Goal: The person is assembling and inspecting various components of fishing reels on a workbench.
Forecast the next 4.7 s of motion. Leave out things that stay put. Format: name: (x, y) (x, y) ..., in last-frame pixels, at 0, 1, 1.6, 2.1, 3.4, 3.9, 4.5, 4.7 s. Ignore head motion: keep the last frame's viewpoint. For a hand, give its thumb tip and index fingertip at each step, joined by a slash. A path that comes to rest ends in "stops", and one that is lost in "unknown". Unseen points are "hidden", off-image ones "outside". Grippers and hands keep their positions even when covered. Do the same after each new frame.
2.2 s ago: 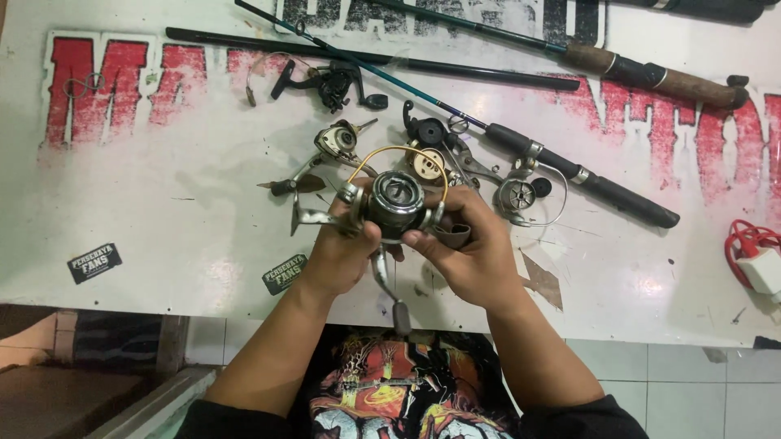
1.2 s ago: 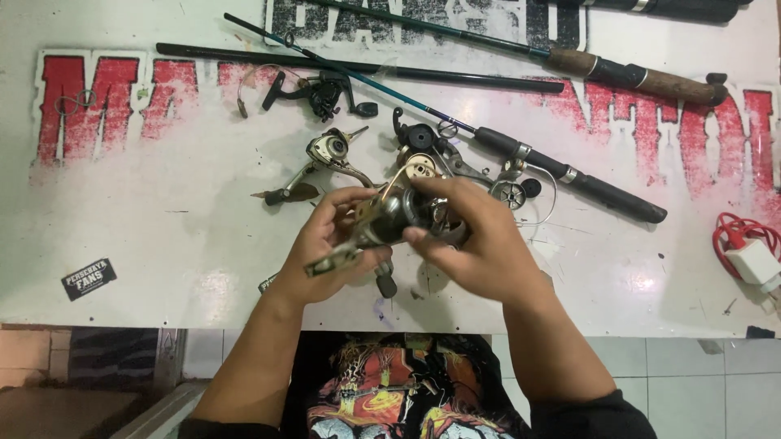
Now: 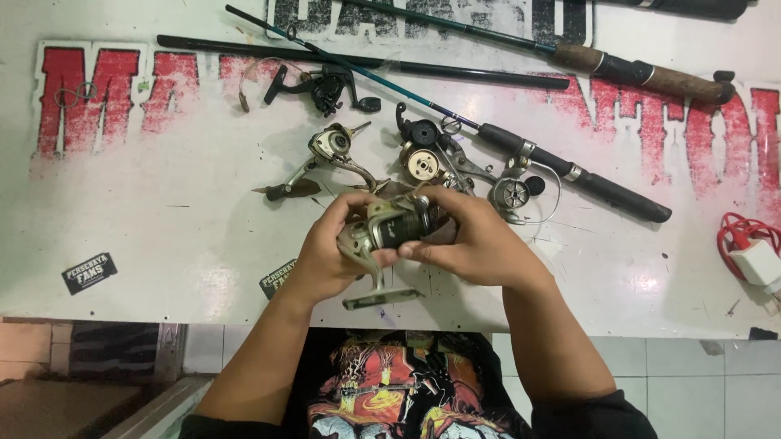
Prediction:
silver spinning reel with gold bail wire: (388, 227) (393, 226) (386, 228) (380, 223) (365, 196) (368, 193) (389, 223) (391, 224)
small folded piece of brown sandpaper: (444, 230) (461, 224) (444, 231) (454, 228) (455, 227) (451, 232) (457, 217) (454, 219)
left hand: (397, 256)/(379, 203) (398, 250)/(378, 201) (395, 254)/(378, 199) (385, 244)/(368, 198) (381, 215)/(348, 176) (384, 214)/(353, 179) (389, 237)/(384, 199) (382, 245)/(383, 196)
right hand: (403, 251)/(403, 195) (420, 246)/(420, 193) (402, 255)/(405, 202) (410, 245)/(409, 198) (414, 224)/(414, 221) (414, 229)/(415, 226) (423, 192)/(421, 195) (424, 187)/(422, 192)

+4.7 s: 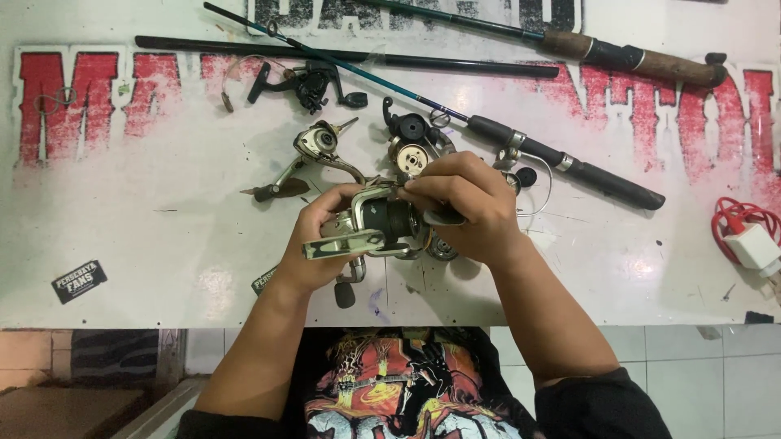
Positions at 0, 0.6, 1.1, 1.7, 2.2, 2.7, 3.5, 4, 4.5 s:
silver spinning reel with gold bail wire: (379, 222) (371, 228) (365, 218) (369, 219) (382, 230) (414, 229) (413, 198) (376, 200) (348, 212)
small folded piece of brown sandpaper: (441, 215) (440, 200) (442, 225) (444, 227) (460, 233) (481, 229) (503, 209) (469, 206) (445, 190)
left hand: (371, 244)/(371, 195) (373, 252)/(364, 200) (371, 243)/(351, 189) (384, 270)/(368, 195) (352, 259)/(368, 193) (385, 240)/(381, 205) (413, 231)/(389, 157) (398, 236)/(352, 162) (369, 244)/(336, 175)
right hand: (410, 184)/(407, 189) (405, 190)/(409, 188) (395, 234)/(390, 173) (399, 240)/(387, 180) (414, 243)/(387, 200) (441, 236)/(407, 201) (452, 206)/(431, 180) (421, 214)/(407, 170) (434, 216)/(430, 176)

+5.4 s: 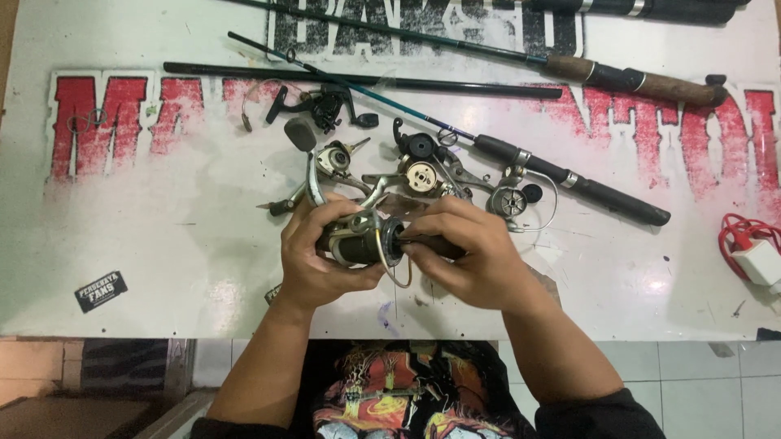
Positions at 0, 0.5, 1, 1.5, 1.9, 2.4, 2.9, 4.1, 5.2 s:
silver spinning reel with gold bail wire: (358, 239) (336, 237) (355, 238) (356, 232) (352, 238) (358, 242) (359, 231) (385, 233) (374, 213)
small folded piece of brown sandpaper: (437, 245) (449, 234) (444, 241) (465, 228) (525, 200) (439, 234) (418, 242) (445, 236) (453, 225)
left hand: (392, 261)/(357, 210) (360, 261)/(324, 204) (362, 268)/(342, 201) (360, 259)/(344, 197) (361, 273)/(347, 204) (375, 272)/(352, 206) (386, 256)/(350, 197) (392, 274)/(305, 163) (359, 216)/(371, 176)
right hand: (405, 244)/(404, 233) (434, 239)/(428, 224) (404, 245)/(397, 222) (424, 231)/(420, 225) (478, 194)/(483, 168) (416, 233)/(408, 223) (438, 244)/(411, 237) (392, 258)/(394, 204) (411, 235)/(418, 182)

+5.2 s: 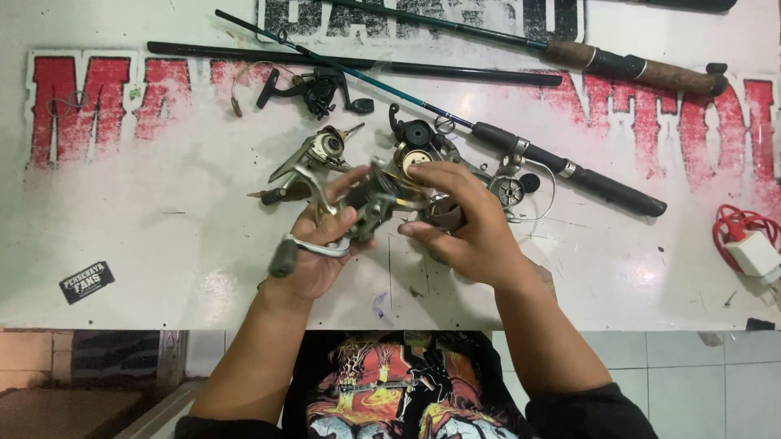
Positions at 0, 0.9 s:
small folded piece of brown sandpaper: (447, 217) (425, 198)
left hand: (350, 207)/(363, 167) (383, 237)/(351, 165)
right hand: (404, 227)/(411, 172) (391, 199)/(390, 186)

